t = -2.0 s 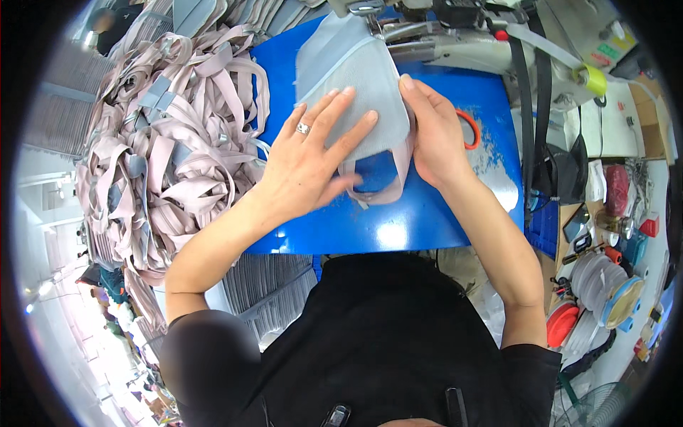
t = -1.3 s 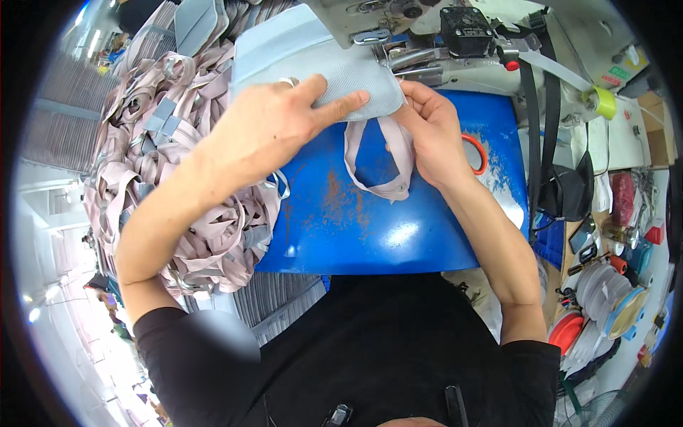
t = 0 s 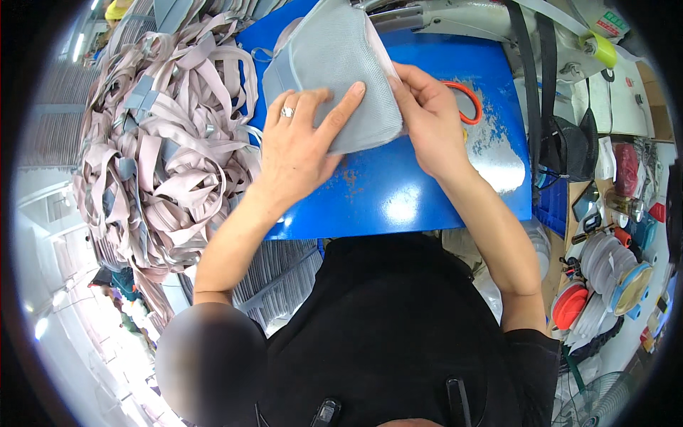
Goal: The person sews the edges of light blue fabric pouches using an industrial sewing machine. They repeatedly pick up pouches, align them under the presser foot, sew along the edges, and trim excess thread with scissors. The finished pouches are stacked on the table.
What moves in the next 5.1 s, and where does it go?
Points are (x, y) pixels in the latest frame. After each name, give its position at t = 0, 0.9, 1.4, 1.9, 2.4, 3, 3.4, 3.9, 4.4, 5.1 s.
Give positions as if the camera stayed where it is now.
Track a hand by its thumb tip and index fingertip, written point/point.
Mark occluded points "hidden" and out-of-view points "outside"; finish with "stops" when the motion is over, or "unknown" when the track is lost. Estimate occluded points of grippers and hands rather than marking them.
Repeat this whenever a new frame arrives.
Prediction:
blue mesh-pocket pouch with pink back and zipper band: (333, 80) (329, 13) (266, 111) (340, 108) (319, 86) (322, 22) (342, 17) (325, 97) (319, 68) (301, 57)
left hand: (340, 140)/(366, 87) (275, 36)/(321, 11) (318, 74)/(315, 59) (380, 142)/(380, 82) (313, 160)/(386, 124) (283, 52)/(347, 23) (293, 42)/(315, 18) (369, 56)/(367, 23) (314, 126)/(337, 86) (281, 96)/(280, 58)
right hand: (387, 80)/(375, 67) (371, 37)/(361, 31) (368, 36)/(360, 28) (372, 49)/(361, 33) (389, 83)/(372, 70) (364, 43)/(357, 27) (362, 36)/(357, 28) (373, 61)/(370, 41) (383, 112)/(359, 87) (342, 133)/(322, 115)

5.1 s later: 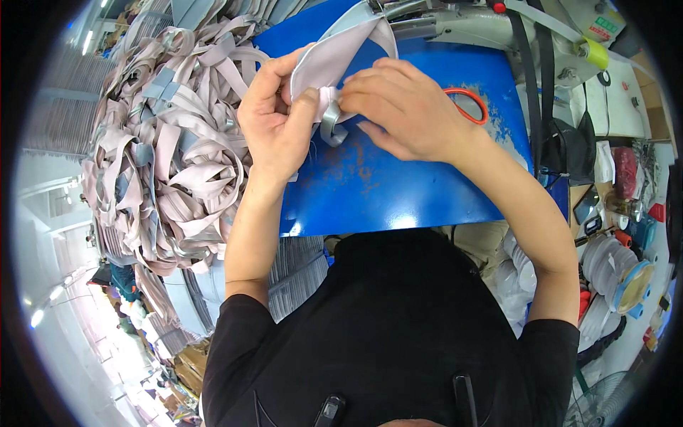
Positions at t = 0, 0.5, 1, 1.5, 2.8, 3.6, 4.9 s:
blue mesh-pocket pouch with pink back and zipper band: (331, 53) (343, 51) (344, 54) (336, 77) (328, 37) (315, 86) (363, 95)
left hand: (310, 88)/(312, 53) (331, 103)/(336, 62) (329, 102)/(339, 62) (386, 131)/(415, 108) (336, 53)/(370, 23) (348, 39)/(367, 22) (365, 69)/(373, 30)
right hand: (363, 126)/(347, 107) (376, 84)/(389, 85) (392, 50)/(403, 20) (404, 110)/(401, 100) (371, 30)/(383, 29) (382, 34)/(381, 36) (392, 68)/(392, 55)

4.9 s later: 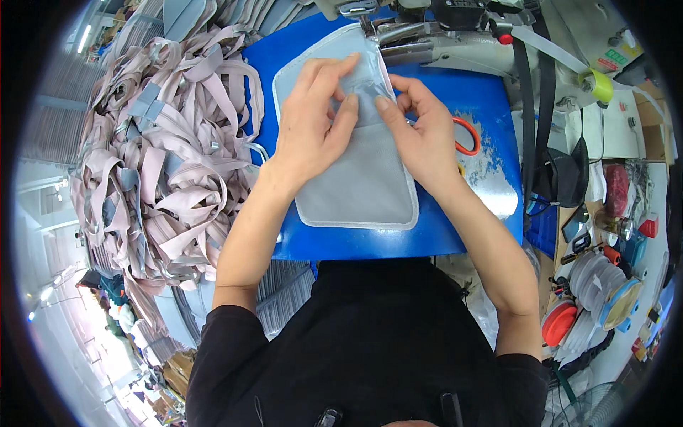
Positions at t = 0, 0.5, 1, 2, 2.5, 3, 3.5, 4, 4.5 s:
blue mesh-pocket pouch with pink back and zipper band: (350, 130) (358, 133) (342, 121) (321, 123) (306, 73) (310, 53) (297, 93) (312, 98) (310, 103)
scissors with red and yellow handles: (461, 137) (461, 137) (461, 137) (461, 137) (461, 137) (461, 137) (461, 137) (419, 147) (384, 130)
left hand: (353, 101)/(363, 59) (362, 87)/(385, 56) (287, 126)/(271, 98) (251, 119)/(237, 86) (241, 56)/(228, 36) (252, 69)/(258, 57) (268, 131)/(259, 116) (276, 131)/(270, 117) (271, 131)/(269, 121)
right hand: (381, 101)/(382, 84) (388, 77)/(370, 69) (411, 55)/(388, 64) (387, 90)/(370, 79) (385, 72)/(372, 61) unknown

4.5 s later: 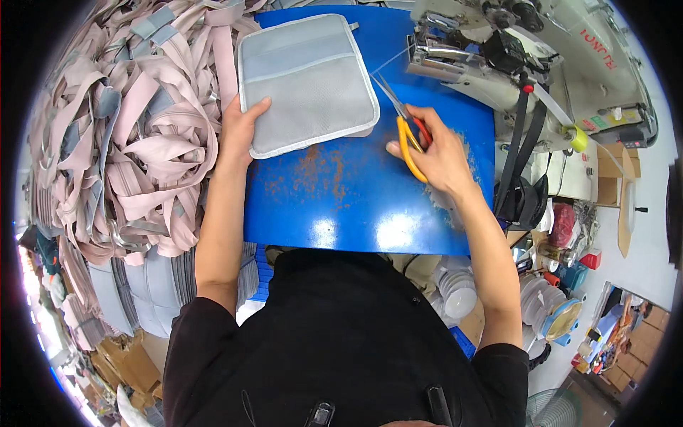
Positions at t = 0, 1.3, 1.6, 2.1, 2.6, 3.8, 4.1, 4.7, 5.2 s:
blue mesh-pocket pouch with pink back and zipper band: (305, 85) (340, 202) (337, 191) (332, 170) (332, 170) (332, 170) (340, 143) (343, 107) (283, 187)
scissors with red and yellow handles: (406, 126) (440, 152) stops
plain light blue fabric panel: hidden hidden hidden hidden (107, 285) (337, 248) (342, 231) (343, 206) (337, 221)
left hand: (269, 99)/(266, 90) (270, 136)/(269, 133) (221, 173)/(223, 162) (142, 262)/(136, 259) (117, 284)/(104, 278) (281, 210)/(283, 217) (294, 166)/(288, 180) (296, 135)/(290, 129) (291, 161)/(283, 149)
right hand: (392, 146)/(410, 112) (418, 149)/(422, 141) (410, 154)/(414, 129) (350, 218)/(344, 209) (315, 232)/(310, 228) (434, 235)/(424, 217) (383, 183)/(401, 185) (370, 138)/(375, 134) (387, 152)/(392, 147)

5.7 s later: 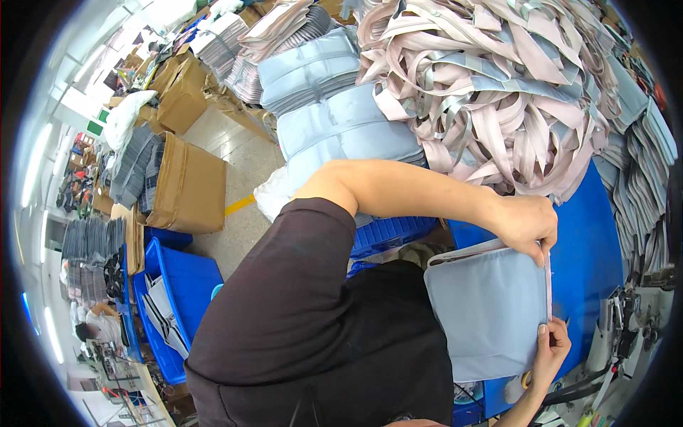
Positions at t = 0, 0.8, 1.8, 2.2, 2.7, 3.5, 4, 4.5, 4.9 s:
blue mesh-pocket pouch with pink back and zipper band: (475, 250) (532, 275) (525, 312) (527, 321) hidden hidden hidden hidden hidden
plain light blue fabric panel: (489, 312) (495, 306) (503, 321) (504, 326) (558, 316) (580, 278) (583, 272) (591, 266) (607, 255)
left hand: (537, 267)/(538, 256) (529, 252)/(532, 246) (523, 278)/(528, 268) (528, 285)/(529, 275) (613, 272)/(612, 264) (626, 266)/(633, 268) (625, 269)/(629, 268) (634, 264)/(640, 248) (589, 312)/(601, 310)
right hand: (541, 325)/(542, 329) (535, 328)/(542, 337) (528, 345)/(538, 358) (526, 354)/(534, 370) (560, 350)/(558, 349) (598, 311)/(589, 311) (604, 308)/(597, 303) (606, 308)/(604, 300) (604, 315)/(598, 306)

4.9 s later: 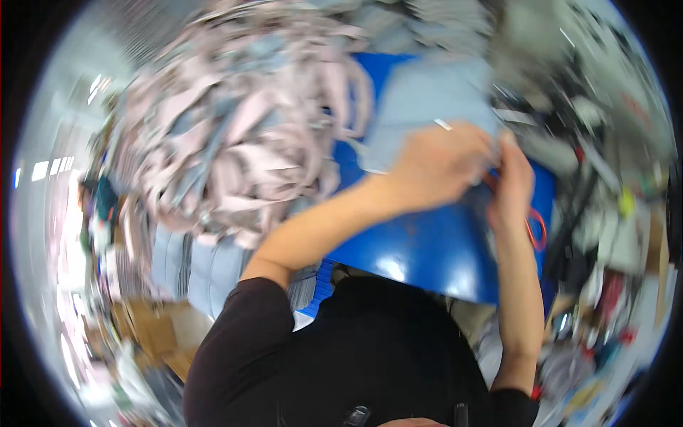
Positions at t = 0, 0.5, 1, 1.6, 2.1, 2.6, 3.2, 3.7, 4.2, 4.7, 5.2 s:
blue mesh-pocket pouch with pink back and zipper band: hidden hidden hidden (440, 137) (450, 127) (442, 160) (438, 152) (457, 190) (477, 189) (485, 153) (454, 143)
plain light blue fabric panel: (432, 109) (449, 121) (446, 105) (433, 84) (435, 84) (447, 104) (485, 109) (429, 108) (450, 138) (448, 113) (439, 101)
left hand: (475, 168)/(483, 152) (480, 169)/(489, 169) (480, 164)/(488, 157) (448, 66)/(468, 76) (439, 153)/(452, 149) (466, 140)/(508, 138) (453, 103)/(473, 104) (466, 142)/(491, 125) (460, 189)/(486, 172) (476, 159)/(489, 149) (444, 161)/(462, 131)
right hand: (505, 140)/(492, 140) (488, 164)/(483, 161) (489, 124)/(482, 121) (489, 125)/(482, 125) (484, 125)/(478, 126) (481, 140)/(477, 130) (483, 136)/(479, 124) (485, 136)/(484, 123) (479, 197)/(482, 177) (490, 149)/(480, 139) (485, 126)/(483, 121)

